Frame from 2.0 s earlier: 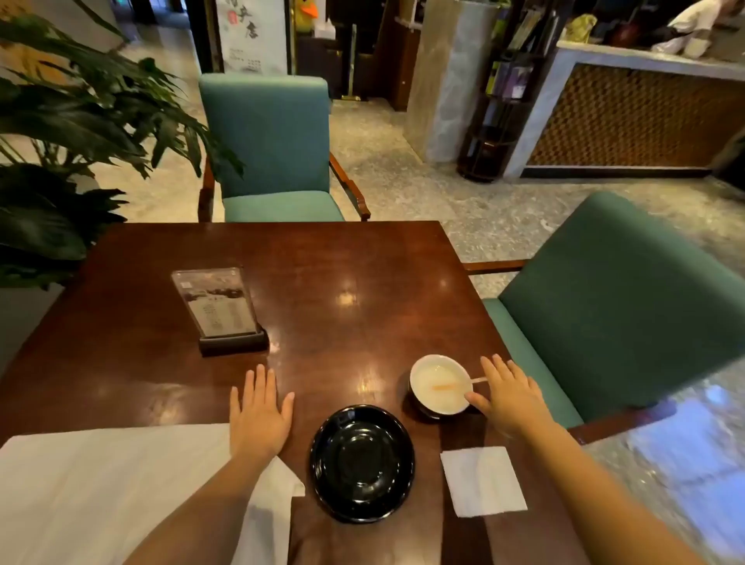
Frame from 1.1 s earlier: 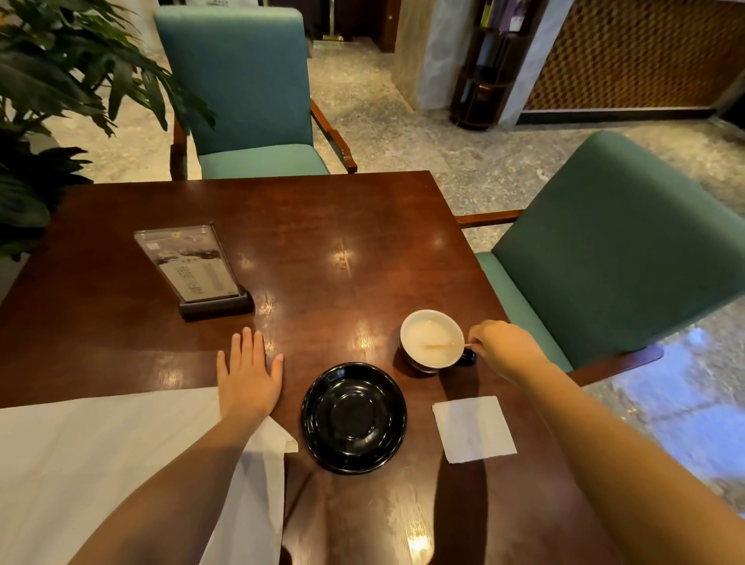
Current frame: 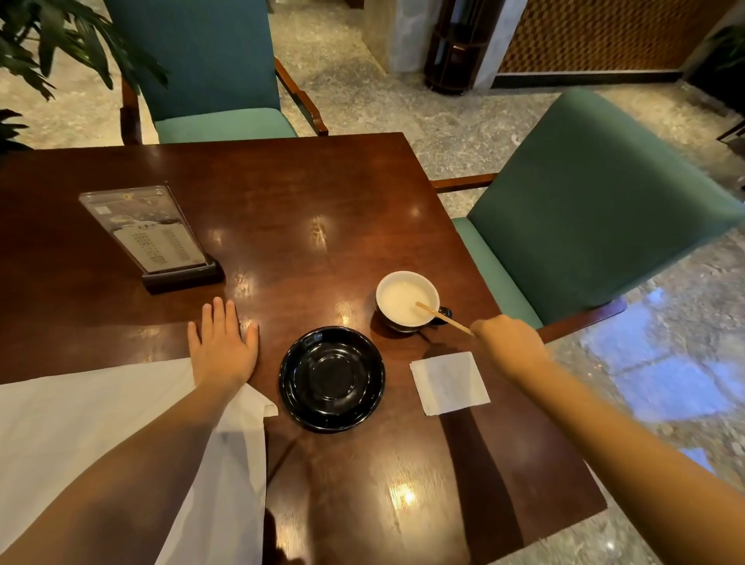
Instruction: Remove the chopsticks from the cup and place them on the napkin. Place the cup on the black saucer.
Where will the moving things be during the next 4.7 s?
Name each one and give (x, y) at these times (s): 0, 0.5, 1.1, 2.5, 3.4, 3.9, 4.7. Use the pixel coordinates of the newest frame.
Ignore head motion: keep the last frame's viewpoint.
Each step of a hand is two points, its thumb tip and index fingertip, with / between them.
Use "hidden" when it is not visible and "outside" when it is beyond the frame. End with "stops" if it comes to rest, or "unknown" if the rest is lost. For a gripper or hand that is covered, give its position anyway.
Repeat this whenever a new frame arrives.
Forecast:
wooden stir stick (chopstick): (447, 319) (456, 386) (454, 405) (457, 406) (456, 413) stops
black cup with white interior: (407, 302) (407, 302) (407, 302) (407, 302) (408, 302) (403, 300) (331, 360)
right hand: (485, 336)/(483, 341) (479, 407)/(479, 414) (473, 432)/(465, 431) (462, 420)/(464, 423) (436, 317)/(434, 319) (434, 313)/(429, 313) (375, 359)/(367, 355)

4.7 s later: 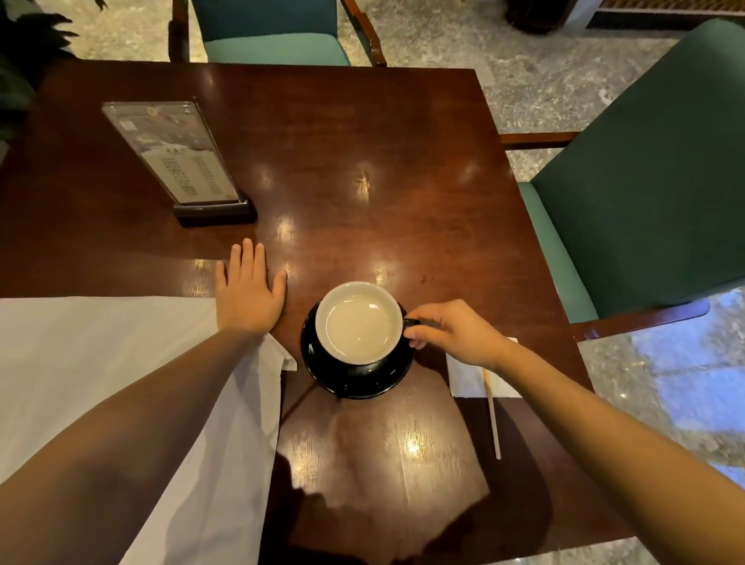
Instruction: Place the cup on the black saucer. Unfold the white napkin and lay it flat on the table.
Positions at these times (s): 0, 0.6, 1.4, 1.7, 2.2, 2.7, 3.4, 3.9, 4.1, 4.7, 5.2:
large white cloth napkin: (122, 408) (122, 408) (122, 408) (122, 408) (140, 428) (106, 450) (111, 484) (54, 484) (33, 458) outside outside
left hand: (279, 270)/(256, 244) (280, 270)/(257, 243) (239, 282)/(240, 273) (132, 304)/(138, 297) (85, 360)/(83, 326) (60, 343)/(83, 328) (23, 394)/(38, 352) outside outside outside outside
right hand: (407, 329)/(398, 323) (403, 334)/(394, 319) (379, 279)/(388, 283) (260, 284)/(287, 273) (203, 335)/(213, 297) (180, 373)/(156, 369) (192, 396)/(210, 380) (152, 332)/(161, 339) (117, 309)/(155, 298) outside (64, 199)/(95, 198)

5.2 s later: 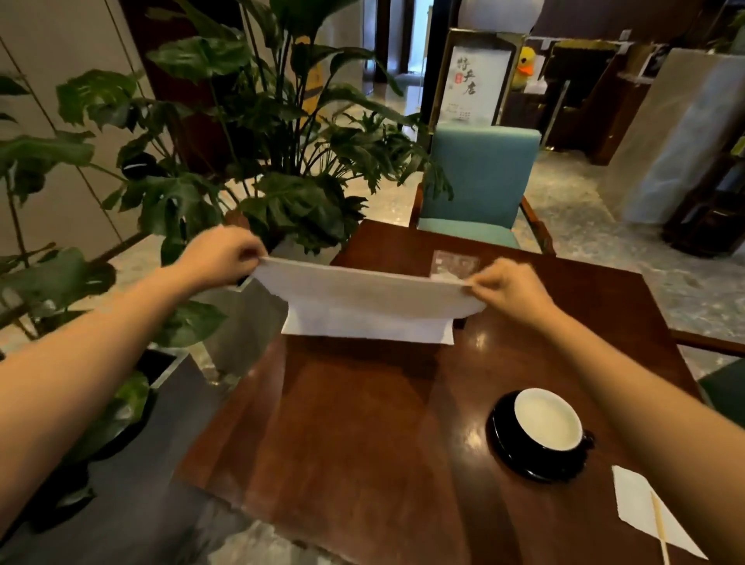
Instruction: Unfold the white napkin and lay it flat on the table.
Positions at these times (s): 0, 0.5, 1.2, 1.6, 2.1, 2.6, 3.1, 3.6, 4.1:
large white cloth napkin: (368, 303) (366, 407) (363, 415) (363, 417) (364, 405) (360, 401) (362, 414) stops
left hand: (254, 259)/(261, 257) (242, 472)/(251, 471) (317, 337)/(325, 322) (312, 337)/(314, 333) (326, 322)/(334, 310) (346, 331)/(343, 312) (300, 333)/(291, 320) (304, 411)/(295, 389) (296, 426)/(290, 397)
right hand: (469, 284)/(470, 287) (448, 489)/(466, 505) (406, 347)/(406, 345) (426, 341)/(423, 335) (420, 342)/(416, 328) (352, 330)/(358, 326) (424, 347)/(439, 335) (385, 439)/(386, 413) (454, 546)/(436, 505)

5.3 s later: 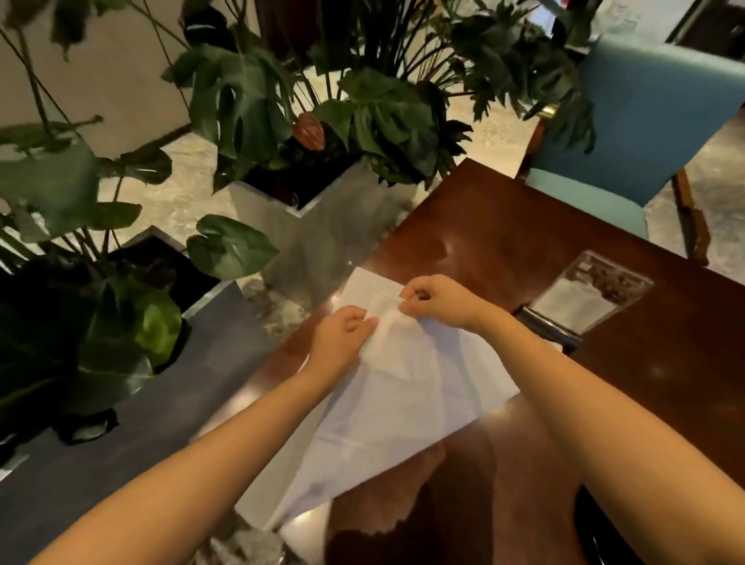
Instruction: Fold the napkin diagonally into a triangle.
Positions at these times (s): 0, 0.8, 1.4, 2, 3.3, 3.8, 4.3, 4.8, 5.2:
large white cloth napkin: (390, 384) (375, 375) (379, 367) (383, 361) (406, 378) (406, 378) (423, 376) (443, 365) (447, 369)
left hand: (372, 321)/(366, 336) (354, 281)/(354, 279) (363, 269)/(368, 265) (378, 269)/(383, 260) (298, 418)/(300, 378) (304, 450)/(317, 406) (278, 405)/(292, 405) (376, 285)/(377, 279) (404, 292)/(409, 294)
right hand: (399, 306)/(402, 308) (378, 275)/(378, 274) (378, 281)/(385, 281) (415, 293)/(422, 303) (423, 339)/(434, 314) (360, 420)/(358, 385) (409, 432)/(398, 392) (420, 436)/(425, 443) (430, 433)/(428, 445)

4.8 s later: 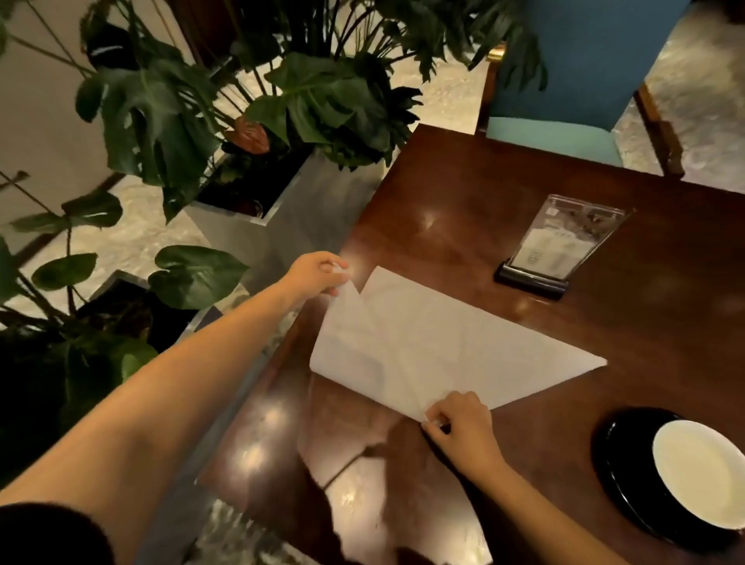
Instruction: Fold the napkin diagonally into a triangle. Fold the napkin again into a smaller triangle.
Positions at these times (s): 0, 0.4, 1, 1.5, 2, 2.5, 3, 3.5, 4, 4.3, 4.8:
large white cloth napkin: (431, 344) (437, 345) (437, 359) (447, 357) (447, 357) (447, 357) (453, 351) (416, 370) (410, 370) (408, 371) (392, 352)
left hand: (345, 279)/(345, 273) (379, 278)/(384, 279) (371, 303)/(374, 287) (391, 349)/(382, 314) (437, 382)/(435, 349) (412, 347)/(399, 306) (409, 342)/(398, 301) (381, 423)/(379, 399) (374, 437)/(366, 440) (360, 444)/(365, 449) (355, 433)/(349, 432)
right hand: (424, 419)/(431, 424) (434, 413)/(434, 426) (449, 399)/(451, 387) (410, 426)/(413, 387) (438, 456)/(439, 415) (441, 455)/(439, 417) (504, 383)/(523, 353) (487, 481)/(474, 455) (540, 484)/(525, 449) (527, 440)/(510, 418) (456, 310)/(457, 309)

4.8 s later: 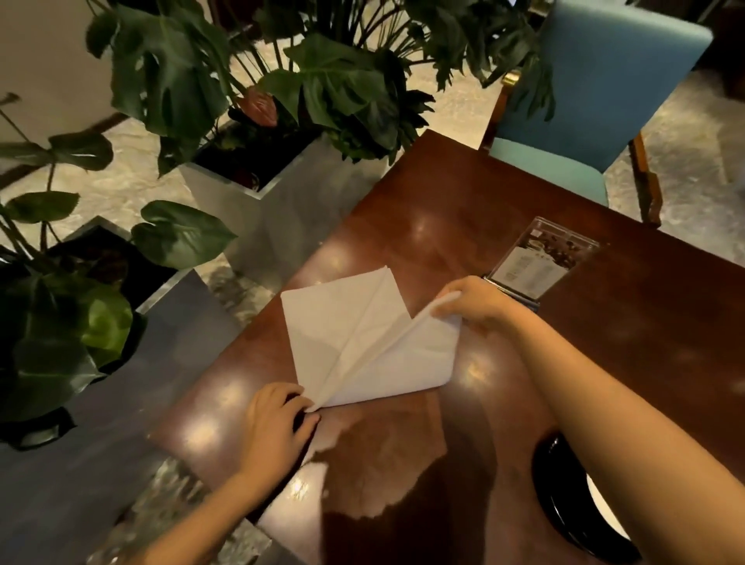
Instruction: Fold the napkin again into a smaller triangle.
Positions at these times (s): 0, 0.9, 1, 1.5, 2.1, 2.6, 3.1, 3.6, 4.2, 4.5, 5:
large white cloth napkin: (367, 340) (355, 333) (354, 333) (351, 333) (367, 354) (369, 353) (369, 353) (369, 353) (376, 373) (384, 378) (380, 377)
left hand: (317, 412)/(311, 410) (315, 410)/(314, 416) (315, 410)/(312, 417) (310, 400)/(304, 392) (304, 363)/(304, 350) (330, 370)/(320, 341) (317, 375)/(309, 341) (317, 377)/(307, 345) (346, 422)/(318, 391) (321, 349)/(321, 337) (323, 315)/(322, 317)
right hand: (434, 311)/(436, 311) (388, 274)/(390, 279) (384, 273)/(388, 282) (383, 267)/(391, 265) (367, 347)/(371, 324) (370, 357)/(372, 330) (411, 344)/(409, 316) (343, 434)/(342, 392) (447, 431)/(431, 399) (471, 421)/(459, 418) (448, 425)/(449, 423)

